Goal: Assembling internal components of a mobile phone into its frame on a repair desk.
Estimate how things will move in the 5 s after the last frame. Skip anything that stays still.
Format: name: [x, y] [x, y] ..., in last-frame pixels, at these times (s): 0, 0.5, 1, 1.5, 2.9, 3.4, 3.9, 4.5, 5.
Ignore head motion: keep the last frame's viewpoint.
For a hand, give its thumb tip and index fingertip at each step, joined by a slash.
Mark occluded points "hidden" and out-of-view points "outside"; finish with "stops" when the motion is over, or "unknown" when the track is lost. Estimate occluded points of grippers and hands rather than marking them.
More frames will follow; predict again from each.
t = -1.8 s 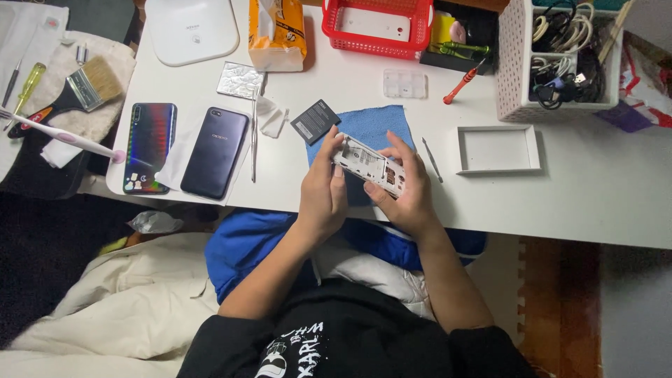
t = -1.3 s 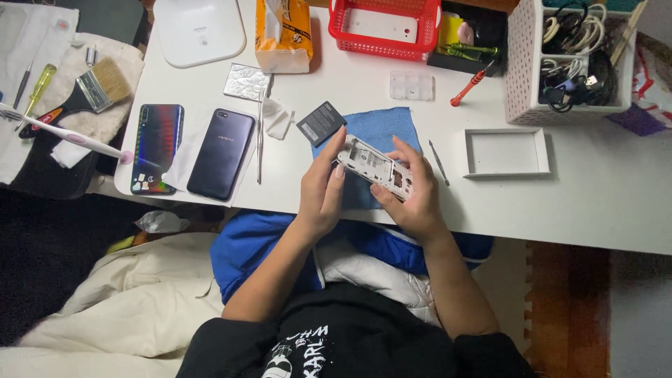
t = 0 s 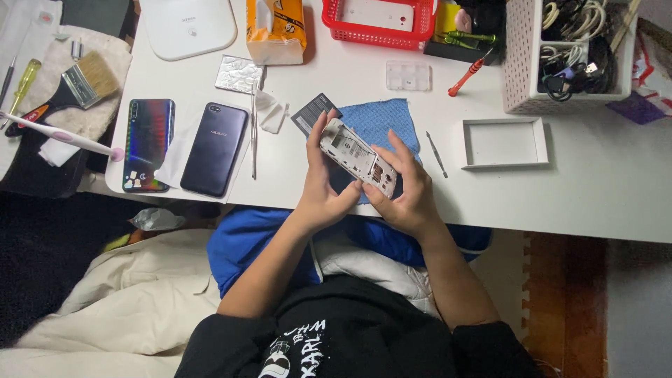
left hand: [360, 183]/[320, 114] [359, 183]/[317, 114] [359, 179]/[315, 111] [359, 176]/[312, 112] [319, 159]/[316, 134] [309, 156]/[316, 136] [312, 151]/[316, 139] [310, 164]/[317, 152] [325, 172]/[323, 145]
right hand: [363, 189]/[390, 136] [364, 192]/[381, 138] [370, 192]/[381, 138] [367, 188]/[369, 148] [370, 187]/[360, 160] [371, 190]/[360, 164] [376, 187]/[361, 160] [379, 192]/[364, 165] [388, 184]/[371, 158]

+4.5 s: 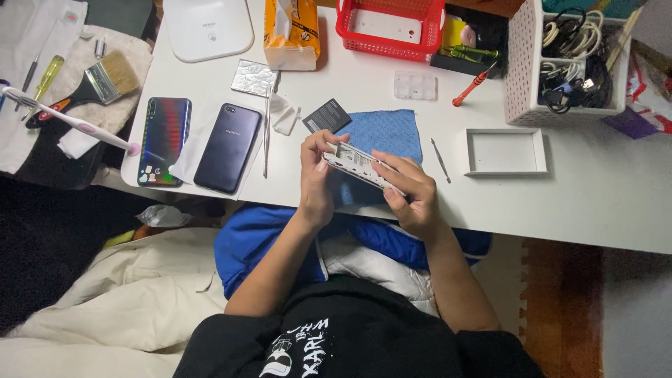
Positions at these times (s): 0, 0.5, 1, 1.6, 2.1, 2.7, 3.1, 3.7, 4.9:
left hand: [321, 162]/[328, 152] [336, 170]/[335, 145] [344, 171]/[336, 144] [330, 168]/[334, 157] [326, 166]/[334, 161] [330, 162]/[336, 147] [332, 158]/[336, 137] [332, 160]/[334, 146] [334, 156]/[338, 150]
right hand: [386, 191]/[372, 165] [395, 184]/[380, 159] [393, 185]/[378, 158] [388, 187]/[375, 160] [385, 189]/[375, 159] [389, 187]/[381, 154] [394, 187]/[384, 152] [394, 185]/[379, 158] [400, 184]/[380, 160]

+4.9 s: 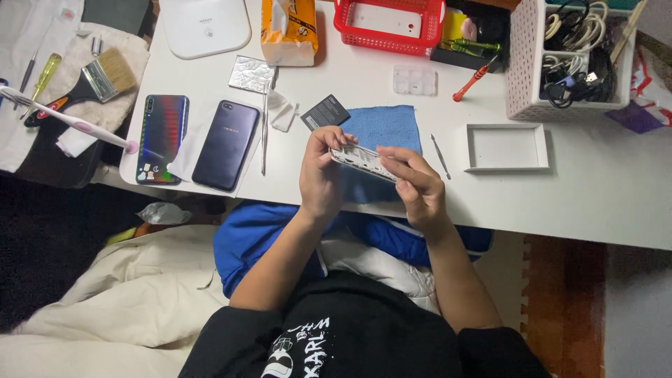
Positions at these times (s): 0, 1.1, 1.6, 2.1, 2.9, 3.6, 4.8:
left hand: [332, 154]/[336, 148] [345, 181]/[348, 134] [342, 180]/[349, 166] [371, 215]/[376, 190] [374, 220]/[379, 192] [380, 216]/[382, 191] [381, 220]/[383, 196]
right hand: [398, 182]/[378, 158] [392, 195]/[382, 156] [394, 191]/[378, 160] [392, 186]/[381, 172] [393, 186]/[384, 172] [391, 185]/[384, 176] [405, 191]/[385, 166]

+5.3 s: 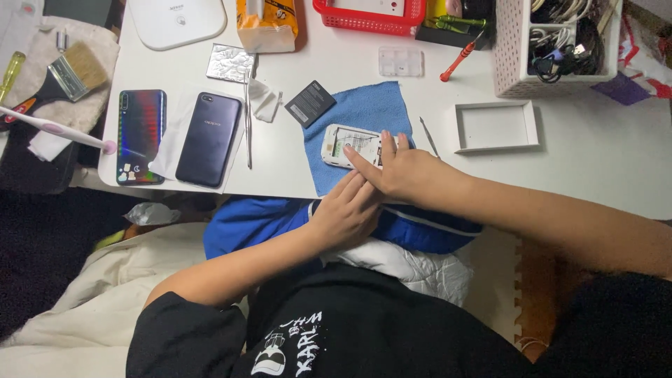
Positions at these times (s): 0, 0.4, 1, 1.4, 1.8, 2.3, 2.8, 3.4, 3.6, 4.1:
left hand: [380, 210]/[385, 189] [382, 208]/[387, 189] [384, 206]/[389, 186] [382, 206]/[385, 188] [381, 207]/[386, 188] [381, 207]/[384, 186] [359, 212]/[350, 173] [344, 213]/[330, 170] stops
right hand: [384, 175]/[348, 147] [385, 176]/[348, 148] [383, 177]/[346, 147] [384, 177]/[346, 148] [385, 174]/[348, 147] [388, 171]/[365, 142] [357, 169]/[349, 150] [336, 166]/[344, 150] [337, 163]/[346, 147] [337, 161]/[348, 146]

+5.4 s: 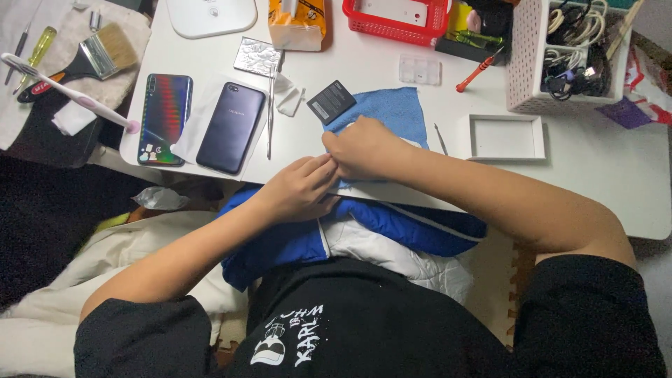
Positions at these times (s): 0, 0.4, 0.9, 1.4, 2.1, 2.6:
white phone with exposed internals: [381, 147] [384, 146] [384, 145] [383, 137] [382, 122] [382, 121]
left hand: [338, 199]/[342, 169] [325, 193]/[327, 175] [334, 202]/[328, 179] [338, 197]/[344, 154] [354, 138]/[350, 126] [359, 129]/[352, 122]
right hand: [342, 161]/[342, 146] [342, 159]/[344, 145] [342, 152]/[331, 133] [343, 150]/[314, 108] [350, 118]/[341, 123] [352, 117]/[350, 127]

